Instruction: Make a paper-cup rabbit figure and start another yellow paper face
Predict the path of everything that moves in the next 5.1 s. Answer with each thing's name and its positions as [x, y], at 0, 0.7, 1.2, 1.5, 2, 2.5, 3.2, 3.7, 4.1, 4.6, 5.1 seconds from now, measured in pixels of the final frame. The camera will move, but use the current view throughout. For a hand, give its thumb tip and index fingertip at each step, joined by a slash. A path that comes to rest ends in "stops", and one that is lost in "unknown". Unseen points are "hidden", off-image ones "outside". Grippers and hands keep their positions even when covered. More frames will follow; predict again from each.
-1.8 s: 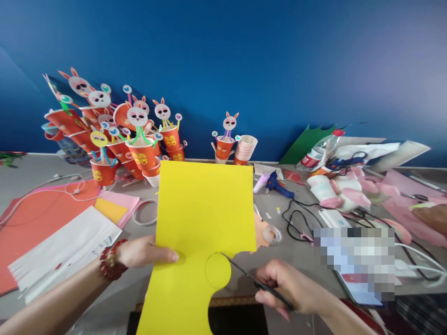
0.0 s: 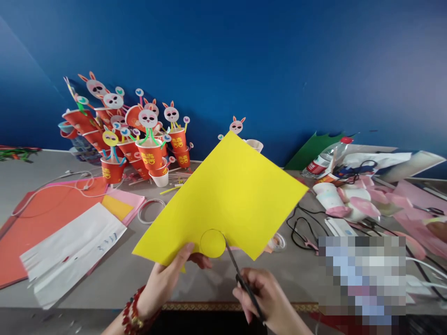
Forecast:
yellow paper sheet: [223, 197] [229, 208] [229, 210] [229, 210] [230, 212] [229, 214] [231, 217] [231, 218] [227, 217] [230, 222] [230, 222]
left hand: [192, 242]/[206, 256] [196, 247]/[209, 273] [195, 248]/[208, 274] [195, 246]/[206, 274] [194, 245]/[205, 274] [194, 245]/[205, 266] [195, 246]/[205, 267] [195, 245]/[204, 267] [192, 243]/[201, 267] [195, 250]/[206, 271] [195, 251]/[204, 276]
right hand: [227, 288]/[249, 298] [235, 289]/[240, 304] [234, 287]/[242, 303] [233, 285]/[241, 303] [232, 285]/[237, 306] unknown

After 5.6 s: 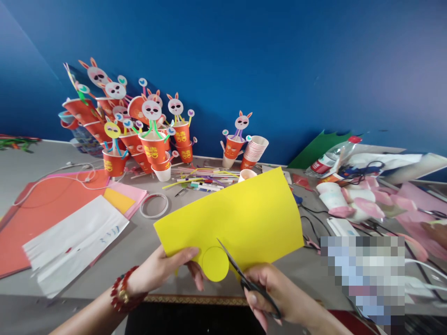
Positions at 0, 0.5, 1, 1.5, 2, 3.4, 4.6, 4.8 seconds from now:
yellow paper sheet: [235, 221] [234, 222] [234, 222] [233, 225] [235, 229] [237, 234] [241, 236] [241, 235]
left hand: [201, 247]/[208, 270] [199, 247]/[207, 269] [199, 246]/[206, 269] [200, 245]/[206, 269] [200, 247]/[206, 272] [207, 252]/[206, 263] [210, 252]/[212, 254] [211, 253]/[213, 256]
right hand: [244, 294]/[258, 311] [242, 293]/[257, 307] [244, 293]/[258, 305] [244, 293]/[262, 304] [244, 295]/[265, 305] [235, 298]/[244, 307] [240, 295]/[254, 304] [240, 294]/[255, 304]

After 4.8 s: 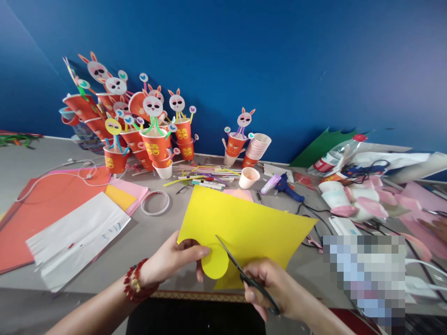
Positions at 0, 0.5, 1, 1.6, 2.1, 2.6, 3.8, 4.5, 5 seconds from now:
yellow paper sheet: [243, 234] [242, 233] [242, 229] [249, 231] [254, 228] [242, 228] [221, 214] [209, 234] [215, 232]
black-handled scissors: [243, 274] [244, 274] [240, 270] [243, 268] [247, 267] [236, 256] [216, 234] stops
yellow paper circle: [215, 262] [215, 261] [216, 253] [219, 255] [221, 253] [206, 240] [195, 217] [193, 218] [197, 218]
left hand: [212, 250]/[214, 254] [212, 248]/[214, 251] [213, 246]/[209, 256] [220, 242]/[214, 258] [223, 239]/[215, 253] [211, 226]/[207, 239] [199, 212]/[206, 217] [200, 212]/[206, 217] [202, 213]/[204, 222]
right hand: [241, 291]/[256, 301] [243, 290]/[256, 300] [239, 286]/[248, 297] [239, 289]/[246, 292] [244, 286]/[251, 292] [234, 266]/[237, 281] [209, 241]/[217, 257] [211, 229]/[207, 260] [212, 234]/[213, 254]

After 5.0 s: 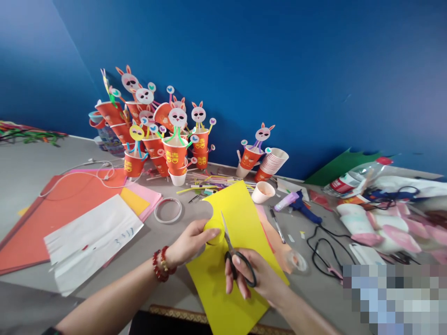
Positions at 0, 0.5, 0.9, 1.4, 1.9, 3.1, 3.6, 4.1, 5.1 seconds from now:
yellow paper sheet: [234, 251] [234, 251] [233, 251] [234, 251] [234, 253] [233, 260] [233, 262] [233, 261] [233, 267]
black-handled scissors: [232, 253] [232, 250] [232, 250] [233, 250] [233, 250] [236, 244] [238, 244] [237, 244] [237, 240]
right hand: [231, 254]/[229, 274] [231, 251]/[228, 274] [231, 251]/[229, 272] [231, 252]/[231, 272] [231, 253]/[235, 271] [232, 247]/[240, 264] [233, 249]/[244, 263] [230, 250]/[242, 263] [228, 247]/[241, 256]

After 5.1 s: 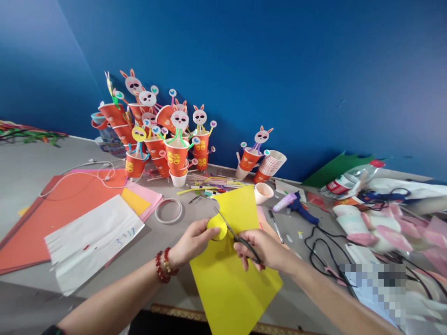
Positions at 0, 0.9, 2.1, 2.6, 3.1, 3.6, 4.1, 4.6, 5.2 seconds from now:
yellow paper sheet: [234, 265] [235, 266] [236, 272] [236, 273] [237, 274] stops
black-handled scissors: [237, 239] [240, 239] [246, 242] [247, 242] [248, 242] [249, 243] stops
left hand: [223, 228]/[219, 235] [224, 229]/[223, 235] [224, 231]/[225, 239] [225, 232]/[225, 240] [224, 231]/[226, 241] [224, 231]/[228, 243] stops
right hand: [228, 246]/[241, 255] [232, 249]/[247, 256] [238, 252]/[255, 258] [239, 253]/[257, 256] [240, 252]/[259, 254] [241, 254]/[260, 256] [242, 253]/[258, 258] [244, 255]/[260, 258] [245, 255]/[263, 258]

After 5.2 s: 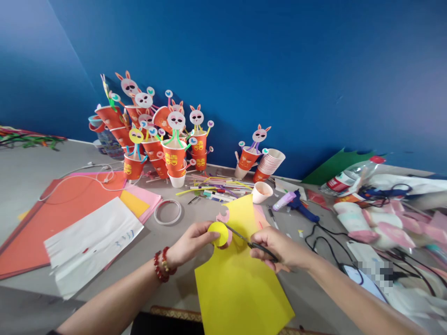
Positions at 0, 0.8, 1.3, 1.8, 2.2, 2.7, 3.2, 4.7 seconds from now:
yellow paper sheet: [239, 275] [239, 276] [242, 276] [236, 278] [241, 282] [243, 300] stops
black-handled scissors: [251, 245] [253, 244] [256, 239] [257, 253] [254, 261] [251, 270] [264, 266] [259, 258]
yellow paper circle: [218, 234] [218, 234] [216, 232] [211, 220] [222, 223] [243, 218] [218, 215] [213, 217]
left hand: [223, 232]/[228, 246] [223, 232]/[227, 245] [220, 229]/[224, 242] [214, 221]/[205, 226] [219, 226]/[212, 233] [235, 214]/[234, 218] [212, 213]/[206, 219] unknown
right hand: [244, 255]/[262, 258] [246, 254]/[265, 253] [249, 249]/[266, 251] [251, 256]/[258, 268] [245, 272]/[251, 275] [248, 292]/[252, 288] [267, 287]/[256, 282] [257, 268]/[253, 273]

